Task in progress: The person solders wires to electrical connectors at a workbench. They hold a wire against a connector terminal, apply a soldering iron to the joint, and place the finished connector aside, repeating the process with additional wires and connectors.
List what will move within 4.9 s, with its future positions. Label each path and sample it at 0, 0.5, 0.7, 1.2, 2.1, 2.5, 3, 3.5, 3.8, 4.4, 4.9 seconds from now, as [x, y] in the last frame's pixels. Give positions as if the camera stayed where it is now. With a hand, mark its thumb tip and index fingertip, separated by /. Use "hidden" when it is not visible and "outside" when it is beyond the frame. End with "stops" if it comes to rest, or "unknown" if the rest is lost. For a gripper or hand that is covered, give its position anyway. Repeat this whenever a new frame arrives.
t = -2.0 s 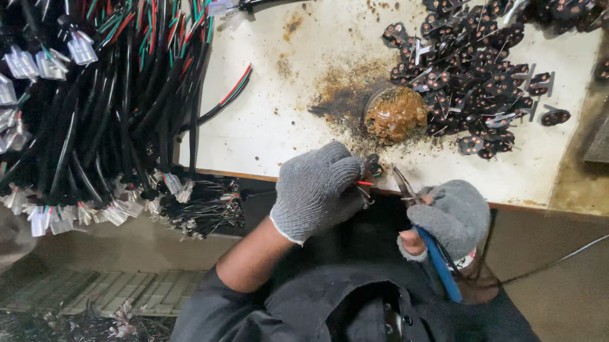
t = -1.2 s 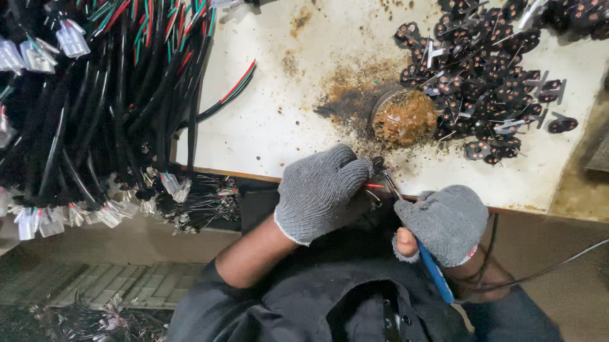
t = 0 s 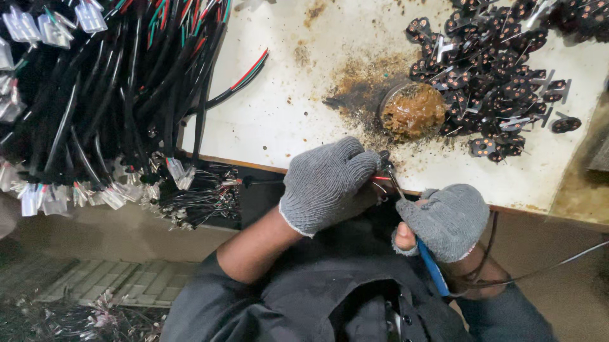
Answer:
blue-handled soldering iron: [423, 249] [433, 245] [431, 244] [433, 242] [446, 211] [451, 195] [454, 204] [456, 211] [473, 215] [459, 217] [455, 218]
black cable with colored wires: [374, 180] [373, 179] [374, 178] [376, 178] [377, 177] [381, 176] [381, 186] [374, 199] [392, 201] [389, 199] [376, 190]
left hand: [379, 190]/[367, 172] [379, 192]/[370, 172] [380, 190]/[374, 166] [377, 188]/[375, 167] [380, 191]/[375, 167] [385, 188]/[371, 171] [379, 193]/[371, 176] [386, 216]/[386, 199] [386, 207]/[383, 199] [382, 207]/[382, 198] [376, 206]/[385, 193]
right hand: [399, 224]/[399, 207] [403, 224]/[410, 206] [405, 221]/[408, 204] [406, 221]/[416, 209] [399, 189]/[446, 180] [390, 179]/[446, 165] [385, 195]/[455, 182] [417, 198]/[405, 193] [402, 206]/[415, 198] [396, 201]/[407, 197] [394, 200]/[401, 195]

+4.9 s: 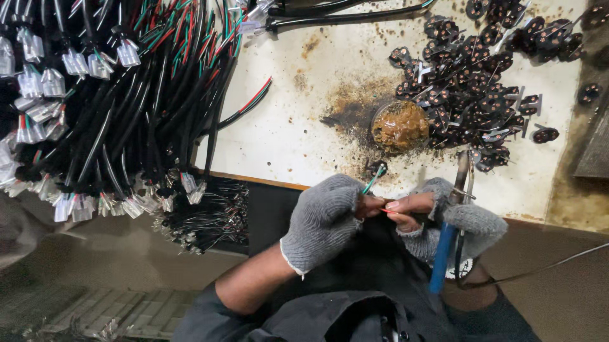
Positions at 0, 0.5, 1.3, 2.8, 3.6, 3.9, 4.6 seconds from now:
blue-handled soldering iron: [449, 228] [469, 231] [475, 211] [453, 228] [422, 216] [420, 219] [431, 256]
black cable with colored wires: [371, 201] [358, 192] [345, 115] [382, 221] [378, 184] stops
small round black connector: [378, 168] [360, 152] [358, 78] [407, 201] [386, 183] [385, 181] [383, 179]
left hand: [370, 215]/[377, 202] [377, 199]/[361, 198] [371, 120]/[357, 117] [380, 254]/[373, 240] [372, 198]/[364, 188] [371, 198]/[366, 189] [375, 191]/[374, 180]
right hand: [390, 212]/[396, 207] [412, 197]/[437, 188] [419, 187]/[436, 184] [401, 208]/[418, 198] [390, 193]/[402, 187] [388, 193]/[396, 182] [403, 230]/[405, 217]

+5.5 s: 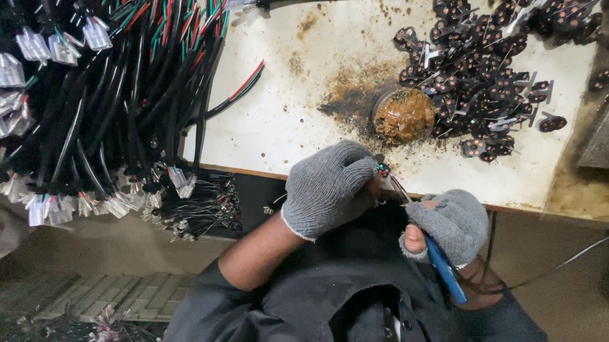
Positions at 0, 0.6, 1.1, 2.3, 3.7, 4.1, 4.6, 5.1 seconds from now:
blue-handled soldering iron: [432, 248] [423, 245] [434, 244] [427, 206] [464, 208] [549, 208] [462, 215] [448, 205]
small round black connector: hidden hidden hidden hidden hidden [507, 160] [394, 194] [390, 178]
left hand: [375, 184]/[371, 175] [376, 187]/[373, 172] [373, 191]/[372, 173] [361, 191]/[367, 169] unknown
right hand: [404, 222]/[410, 210] [399, 224]/[401, 212] [407, 223]/[422, 210] [393, 181]/[390, 169] [418, 186]/[450, 188] [497, 171]/[568, 174] [411, 196]/[450, 189] [395, 186]/[427, 182]

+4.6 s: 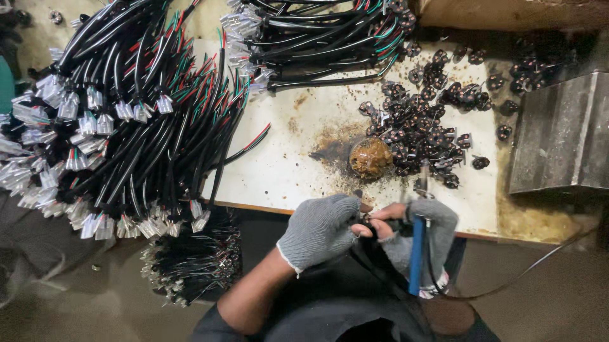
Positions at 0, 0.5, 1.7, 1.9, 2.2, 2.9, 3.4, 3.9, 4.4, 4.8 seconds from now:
blue-handled soldering iron: [419, 231] [411, 227] [398, 215] [398, 215] [397, 218] [417, 223] [430, 229] [419, 225] [435, 224] [431, 221]
black cable with colored wires: hidden hidden hidden hidden [226, 144] [275, 186] [328, 236] [355, 225] [361, 214] [360, 217]
small round black connector: [366, 219] [364, 209] [363, 198] [363, 197] [362, 198] stops
left hand: [368, 233]/[360, 216] [365, 223]/[358, 215] [326, 203]/[317, 193] [230, 165]/[217, 166] [230, 167]/[217, 153] [272, 202]/[267, 195] [314, 252]/[318, 241] [364, 236]/[366, 215] [362, 218]/[363, 212] [364, 226]/[360, 215]
right hand: [380, 219]/[407, 210] [369, 216]/[391, 208] [363, 209]/[379, 206] [362, 204]/[377, 200] [362, 205]/[377, 202] [378, 214]/[408, 201] [379, 223]/[421, 204] [372, 224]/[407, 206] [382, 214]/[387, 209] [381, 218]/[426, 203]

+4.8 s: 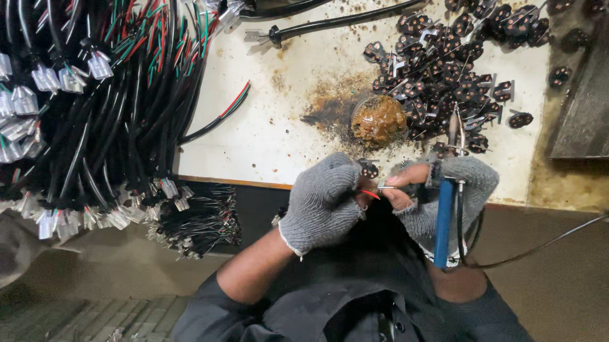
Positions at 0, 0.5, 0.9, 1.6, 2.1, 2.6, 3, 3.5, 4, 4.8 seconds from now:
blue-handled soldering iron: [446, 194] [446, 195] [445, 214] [411, 194] [407, 197] [424, 212] [423, 233] [423, 240] [418, 245] [429, 242]
black cable with colored wires: [362, 190] [362, 192] [360, 202] [327, 114] [326, 112] [338, 184] [352, 186] [359, 187] [360, 187] [362, 184]
left hand: [366, 200]/[362, 188] [374, 196]/[364, 190] [371, 196]/[361, 191] [347, 123]/[334, 119] [348, 119]/[337, 115] [353, 185]/[345, 180] [360, 193]/[349, 181] [359, 191]/[352, 179] [361, 191]/[354, 180] [366, 191]/[359, 173]
right hand: [387, 189]/[442, 173] [383, 188]/[402, 182] [387, 196]/[399, 189] [367, 180]/[399, 172] [367, 175]/[396, 169] [379, 219]/[394, 180] [393, 226]/[406, 200] [394, 221]/[396, 207] [394, 223]/[392, 207] [397, 221]/[401, 203]

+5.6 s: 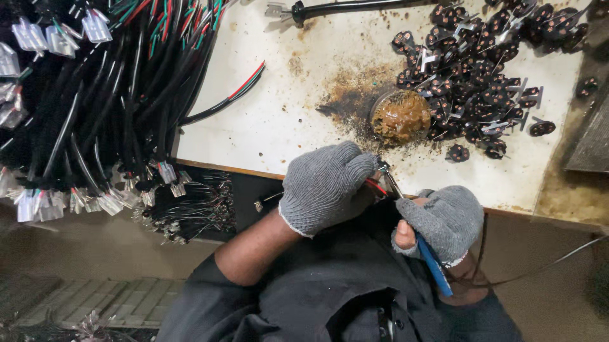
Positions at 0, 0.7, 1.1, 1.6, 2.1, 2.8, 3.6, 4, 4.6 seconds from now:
blue-handled soldering iron: [422, 243] [428, 220] [436, 241] [477, 228] [439, 206] [440, 214] [451, 215] stops
black cable with colored wires: [370, 181] [370, 182] [370, 181] [370, 181] [371, 182] [369, 199] [383, 202] [376, 199] [373, 202]
small round black connector: [381, 166] [381, 166] [381, 166] [385, 169] [384, 170] [391, 189] [394, 170] [390, 165] [374, 162]
left hand: [371, 189]/[369, 171] [373, 190]/[378, 166] [369, 188]/[368, 173] [371, 183]/[370, 174] [371, 192]/[366, 176] [369, 211]/[373, 191] [381, 210]/[378, 202] [373, 210]/[368, 202] [380, 213]/[370, 204]
right hand: [397, 219]/[399, 206] [396, 204]/[407, 181] [405, 214]/[408, 203] [446, 227]/[444, 199] [394, 187]/[436, 181] [382, 203]/[393, 190] [402, 214]/[438, 197] [388, 205]/[413, 198] [397, 211]/[435, 198]

